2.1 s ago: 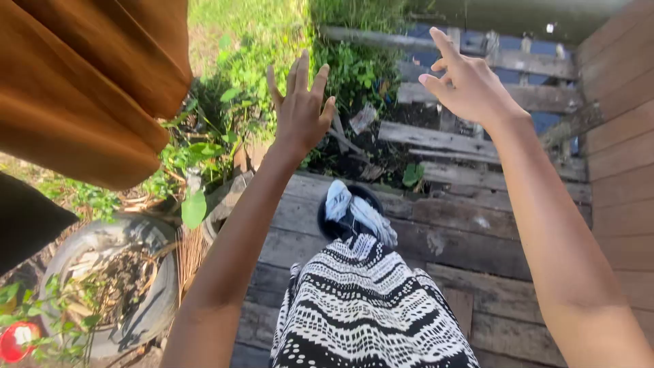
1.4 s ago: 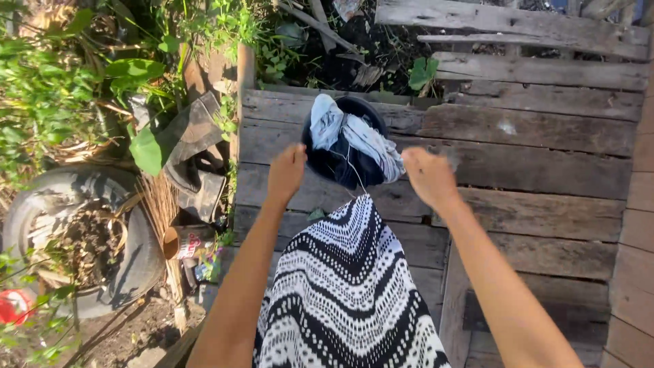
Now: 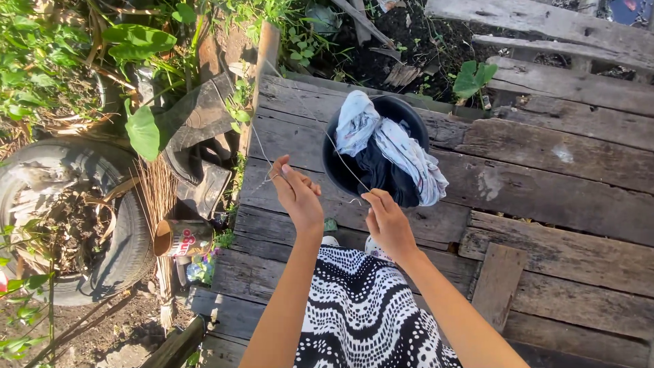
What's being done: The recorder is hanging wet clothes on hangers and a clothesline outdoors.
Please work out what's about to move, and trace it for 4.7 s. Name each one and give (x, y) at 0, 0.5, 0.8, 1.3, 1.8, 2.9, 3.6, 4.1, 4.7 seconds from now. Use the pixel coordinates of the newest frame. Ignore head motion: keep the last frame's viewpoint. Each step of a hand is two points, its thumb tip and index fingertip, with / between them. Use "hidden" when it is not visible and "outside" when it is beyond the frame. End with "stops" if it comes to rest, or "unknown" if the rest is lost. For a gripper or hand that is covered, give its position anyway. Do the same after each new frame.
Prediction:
white wire hanger: (307, 164) (285, 191) (309, 179) (324, 171) (362, 168) (414, 189) hidden hidden hidden
pale blue patterned pants: (356, 123) (356, 123) (352, 127) (408, 132) (552, 110) outside hidden hidden hidden
left hand: (287, 166)/(291, 156) (278, 179)/(280, 165) (290, 179)/(295, 167) (322, 188)/(324, 176) (355, 144)/(352, 137) (429, 145)/(411, 87) unknown
right hand: (371, 213)/(366, 197) (362, 196)/(360, 191) (353, 145)/(356, 130) (455, 93)/(462, 85) outside outside unknown

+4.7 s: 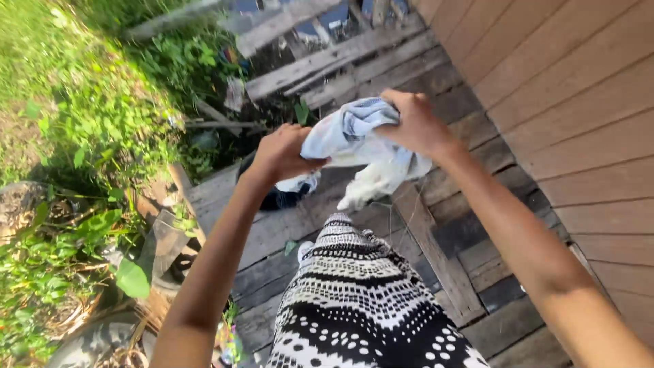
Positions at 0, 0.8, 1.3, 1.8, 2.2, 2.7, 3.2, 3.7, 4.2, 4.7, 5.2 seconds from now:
pale blue patterned pants: (358, 148) (426, 161) (380, 213) (453, 116) (431, 137) (404, 143) (409, 136) (386, 118) (356, 120) (387, 125) (398, 120)
left hand: (326, 170)/(316, 144) (439, 117)/(438, 56) (353, 125)/(359, 107) (385, 174)/(382, 167) (425, 168)/(427, 176) (404, 161)/(382, 130) (453, 184)/(422, 186) (452, 97)/(432, 129) (376, 83)/(379, 96) (409, 166)/(402, 150) (416, 182)/(418, 176)
right hand: (376, 134)/(380, 113) (447, 149)/(394, 123) (393, 197)/(360, 217) (424, 150)/(438, 137) (425, 92)/(432, 101) (393, 99)/(386, 125) (397, 127)/(423, 149) (413, 190)/(409, 192) (389, 144)/(398, 134) (390, 134)/(389, 136) (422, 127)/(428, 129)

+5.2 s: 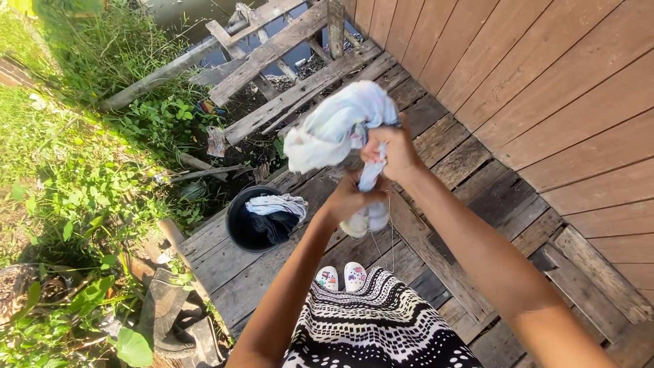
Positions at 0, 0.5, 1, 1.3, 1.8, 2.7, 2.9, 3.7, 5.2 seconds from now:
pale blue patterned pants: (349, 138) (361, 140) (382, 174) (383, 181) (366, 215) (350, 131) (358, 140) (354, 175) (375, 192)
left hand: (381, 193)/(382, 187) (366, 197)/(363, 200) (371, 185)/(344, 108) (385, 148)/(353, 89) (328, 153)/(327, 113) (343, 169)/(341, 166) (361, 173)/(353, 171) (332, 137)/(312, 112) (364, 183)/(369, 169)
right hand: (371, 140)/(376, 141) (361, 154)/(349, 132) (384, 206)/(382, 182) (434, 156)/(373, 134) (355, 204)/(337, 194) (361, 97)/(343, 66) (350, 82)/(346, 62) (385, 156)/(341, 153) (377, 220)/(369, 206)

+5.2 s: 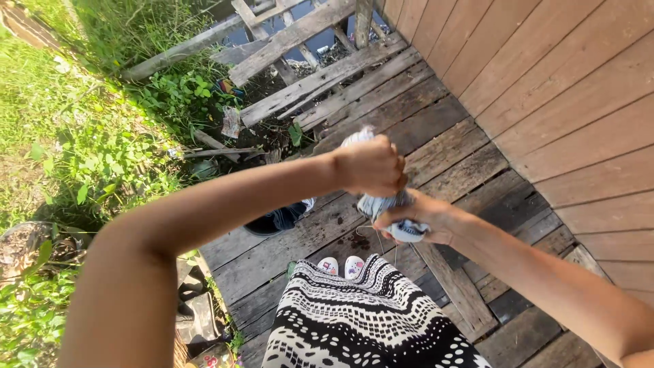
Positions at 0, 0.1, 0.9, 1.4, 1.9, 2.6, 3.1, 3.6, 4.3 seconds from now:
pale blue patterned pants: (383, 196) (380, 198) (375, 156) (374, 171) (342, 173) (324, 180) (359, 186) (365, 171) (317, 135)
left hand: (372, 186)/(378, 172) (360, 193)/(371, 184) (370, 163)/(370, 156) (373, 194)/(360, 156) (367, 138)/(364, 141) (246, 150)/(241, 133) (317, 142)/(302, 131) (339, 132)/(339, 121) (229, 91)/(233, 85)
right hand: (383, 226)/(375, 209) (378, 227)/(375, 213) (371, 169)/(393, 150) (388, 167)/(368, 176) (353, 174)/(355, 151) (400, 155)/(401, 150) (391, 160)/(396, 155) (396, 163)/(416, 141) (404, 80)/(413, 54)

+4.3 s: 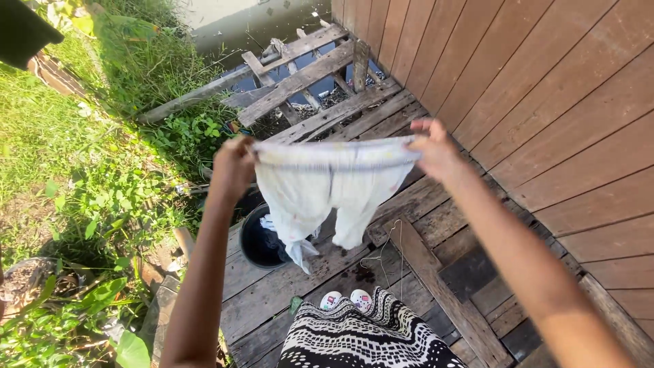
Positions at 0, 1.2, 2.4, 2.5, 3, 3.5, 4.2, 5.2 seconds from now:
pale blue patterned pants: (329, 189) (363, 188) (394, 171) (387, 171) (383, 139) (385, 130) (387, 181) (393, 175)
left hand: (254, 150)/(258, 145) (298, 124)/(289, 134) (247, 85)/(258, 86) (253, 78)/(259, 82) (285, 30)/(272, 27) (313, 185)/(299, 173) (308, 93)/(310, 83) (265, 91)/(284, 91)
right hand: (407, 145)/(414, 124) (450, 113)/(448, 101) (533, 63)/(512, 54) (537, 63)/(520, 47) (546, 16)/outside (477, 172)/(479, 173) (523, 70)/(507, 58) (569, 95)/(535, 92)

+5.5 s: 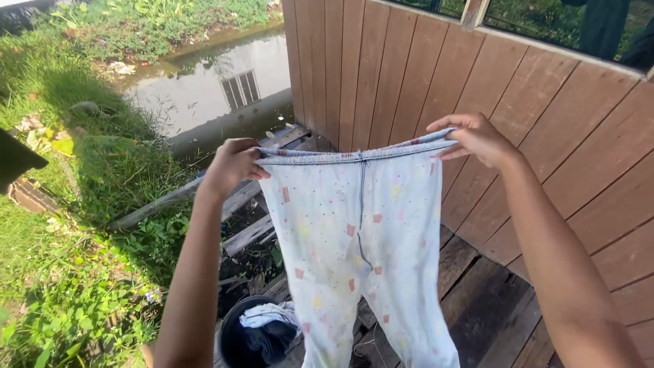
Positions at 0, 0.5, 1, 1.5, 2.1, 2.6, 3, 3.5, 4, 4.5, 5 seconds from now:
white wire hanger: (379, 313) (379, 313) (379, 313) (379, 313) (379, 313) (366, 290) (358, 252) (319, 205) (254, 272) (262, 292) (274, 276)
pale blue patterned pants: (358, 245) (310, 253) (270, 224) (285, 289) (294, 305) (275, 313) (279, 312) (264, 302) (241, 322) (230, 330) (244, 300)
left hand: (256, 149)/(263, 148) (286, 223)/(296, 219) (246, 200)/(252, 205) (273, 277)/(275, 270) (330, 306)/(327, 299) (323, 316)/(320, 309) (320, 314)/(316, 308) (268, 307)/(265, 300) (190, 313)/(188, 304) (185, 284)/(174, 282) (208, 262)/(208, 253)
right hand: (446, 137)/(427, 133) (312, 205)/(300, 192) (295, 271)/(288, 232) (321, 291)/(316, 289) (375, 339)/(374, 341) (352, 344)/(356, 343) (361, 316)/(357, 312) (337, 281)/(330, 267) (286, 274)/(271, 259) (286, 279)/(274, 281) (298, 256)/(288, 258)

